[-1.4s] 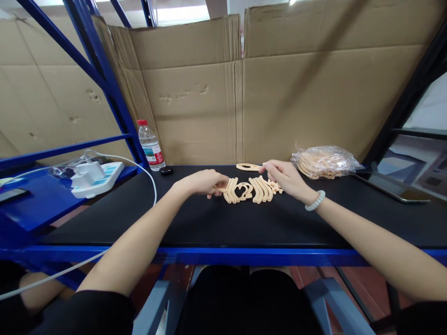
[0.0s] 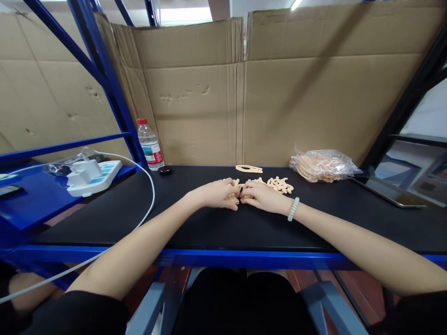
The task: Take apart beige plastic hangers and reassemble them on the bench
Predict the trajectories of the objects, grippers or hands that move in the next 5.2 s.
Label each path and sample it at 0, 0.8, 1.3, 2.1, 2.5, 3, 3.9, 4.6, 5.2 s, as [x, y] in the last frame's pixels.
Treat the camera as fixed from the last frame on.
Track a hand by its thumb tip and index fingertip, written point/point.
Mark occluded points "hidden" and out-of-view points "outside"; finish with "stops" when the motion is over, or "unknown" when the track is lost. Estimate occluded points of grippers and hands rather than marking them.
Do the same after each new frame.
bunch of beige hanger arms: [229, 189] [232, 180] [230, 176] [229, 180] stops
bunch of beige hanger arms: [256, 188] [262, 189] [262, 189] [263, 189] [261, 185] [262, 184] stops
left hand: [236, 209]/[238, 200] [243, 197]/[242, 180] [239, 190]/[238, 175] [239, 190]/[238, 176] [239, 190]/[240, 181] [239, 191]/[239, 181] [239, 191]/[240, 183] [240, 189]/[241, 181] [226, 173]/[228, 164]
right hand: [242, 201]/[241, 203] [270, 186]/[267, 176] [275, 178]/[270, 174] [258, 187]/[250, 174] [250, 192]/[242, 184] [257, 195]/[255, 195] [263, 193]/[258, 186] [262, 179]/[259, 177] [248, 170]/[252, 170]

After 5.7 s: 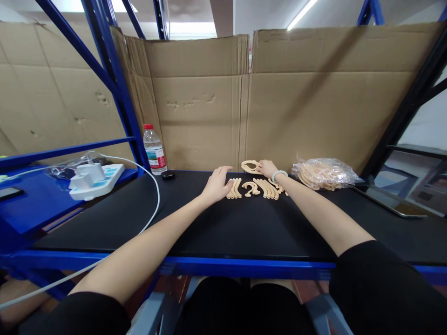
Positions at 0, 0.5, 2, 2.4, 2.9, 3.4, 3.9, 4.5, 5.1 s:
beige folding plastic hanger: [252, 167] [255, 189] [243, 189] [243, 187] [233, 177] [232, 177] [230, 174] [230, 186] [225, 193]
beige looped hanger end piece: hidden hidden [240, 160] [226, 154] [204, 148] [208, 148] [195, 152] [207, 201] [196, 208]
beige hanger hook: hidden hidden hidden hidden [217, 159] [221, 160] [223, 156] [229, 166] [225, 177]
left hand: [232, 180]/[234, 170] [247, 185]/[244, 174] [238, 172]/[237, 176] [228, 165]/[225, 170] [214, 157]/[214, 163] [218, 159]/[217, 165] [211, 158]/[192, 143] [263, 203]/[270, 192] [268, 210]/[260, 206]
right hand: [256, 169]/[258, 170] [264, 192]/[262, 194] [259, 197]/[264, 201] [268, 183]/[275, 182] [277, 174]/[288, 161] [267, 186]/[263, 182] [267, 185]/[270, 189] [274, 194]/[281, 200] [267, 215]/[274, 215]

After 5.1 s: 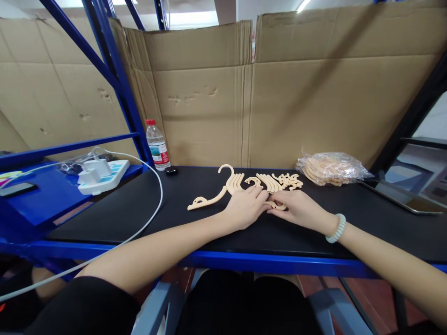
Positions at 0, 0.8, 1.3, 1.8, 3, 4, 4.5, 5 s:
beige folding plastic hanger: [227, 188] [224, 190] [224, 188] [222, 187] [222, 186] [222, 187] [227, 187] [238, 190]
beige looped hanger end piece: [278, 206] [272, 206] [272, 209] [274, 207] [293, 180] [290, 170] hidden hidden
beige looped hanger end piece: [198, 203] [195, 202] [195, 202] [196, 201] [199, 201] [199, 201] [199, 201] [211, 194]
left hand: [271, 205]/[263, 201] [266, 206]/[262, 208] [264, 207]/[262, 211] [263, 208]/[262, 208] [266, 206]/[260, 208] [267, 208]/[261, 209] [271, 208]/[268, 207] [278, 213]/[279, 212]
right hand: [270, 210]/[276, 210] [269, 210]/[272, 209] [267, 213]/[272, 214] [269, 212]/[278, 215] [289, 173]/[283, 174] [294, 169]/[291, 165] [302, 178]/[290, 172] [250, 198]/[246, 199]

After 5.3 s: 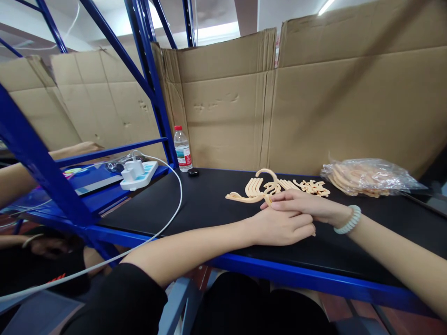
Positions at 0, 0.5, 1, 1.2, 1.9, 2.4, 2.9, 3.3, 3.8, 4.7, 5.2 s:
beige folding plastic hanger: [267, 196] [288, 181] [289, 180] [289, 178] [287, 180] [270, 190] [266, 190] [267, 191] [267, 191] [247, 177] [245, 177]
beige curved hanger arm: hidden hidden [314, 198] [315, 197] [313, 185] hidden hidden hidden [302, 191] [299, 184] [299, 183]
beige looped hanger end piece: [234, 196] [255, 180] [258, 180] [259, 177] [256, 171] [261, 174] [258, 174] [259, 177] [260, 177] [239, 167] [237, 168]
beige hanger hook: [267, 176] [297, 162] [298, 160] [302, 158] [300, 166] hidden hidden hidden hidden hidden hidden
left hand: [304, 229]/[306, 229] [297, 216]/[323, 218] [259, 175]/[253, 160] [268, 181]/[264, 170] [264, 173]/[259, 173] [283, 186]/[278, 191] [277, 181]/[267, 193] [276, 178]/[268, 196] [276, 179]/[269, 200] [254, 166]/[257, 176] [253, 165]/[255, 174]
right hand: [269, 206]/[264, 211] [284, 187]/[285, 193] [291, 185]/[287, 186] [293, 182]/[290, 184] [290, 185]/[293, 193] [280, 204]/[280, 208] [280, 204]/[278, 204] [278, 204]/[283, 206] [284, 205]/[285, 211] [286, 193]/[285, 196] [297, 180]/[292, 181]

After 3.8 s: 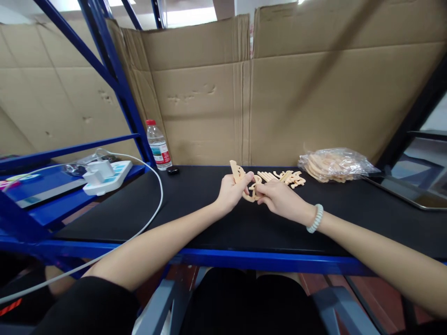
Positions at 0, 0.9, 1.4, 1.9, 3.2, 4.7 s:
beige folding plastic hanger: [246, 185] [226, 173] [225, 173] [225, 172] [251, 195] [225, 211]
beige looped hanger end piece: [237, 171] [217, 162] [215, 163] [215, 163] [254, 180] [272, 201]
beige hanger hook: hidden hidden hidden hidden [258, 202] [220, 235]
left hand: [253, 172]/[248, 194] [233, 161]/[236, 170] [232, 160]/[235, 169] [231, 161]/[235, 170] [264, 193]/[258, 192] [247, 191]/[247, 192]
right hand: [263, 197]/[263, 203] [264, 186]/[263, 188] [275, 172]/[270, 173] [265, 184]/[261, 185] [257, 179]/[260, 186] [255, 191]/[259, 198]

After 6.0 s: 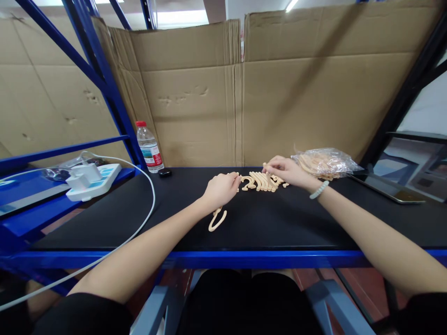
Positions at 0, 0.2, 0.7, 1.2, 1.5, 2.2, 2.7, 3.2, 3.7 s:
beige folding plastic hanger: [219, 207] [228, 209] [234, 202] [242, 200] [241, 181] [245, 177] [237, 180] [226, 168] [215, 186]
beige looped hanger end piece: [270, 168] [286, 163] [284, 173] hidden hidden hidden hidden hidden hidden
beige hanger hook: [218, 221] [234, 227] [244, 217] [259, 209] [261, 198] [267, 169] [254, 186] [257, 176] [262, 177]
left hand: [239, 178]/[237, 185] [239, 177]/[236, 186] [235, 173]/[236, 180] [233, 168]/[232, 175] [225, 162]/[223, 165] [249, 181]/[249, 179] [242, 187]/[245, 192] [239, 179]/[242, 183] [211, 187]/[219, 188]
right hand: [266, 168]/[265, 174] [282, 162]/[279, 164] [288, 173]/[283, 175] [281, 162]/[274, 162] [263, 175]/[256, 168] [254, 184]/[253, 184] [251, 191]/[251, 192] [254, 176]/[253, 184] [258, 169]/[259, 177]

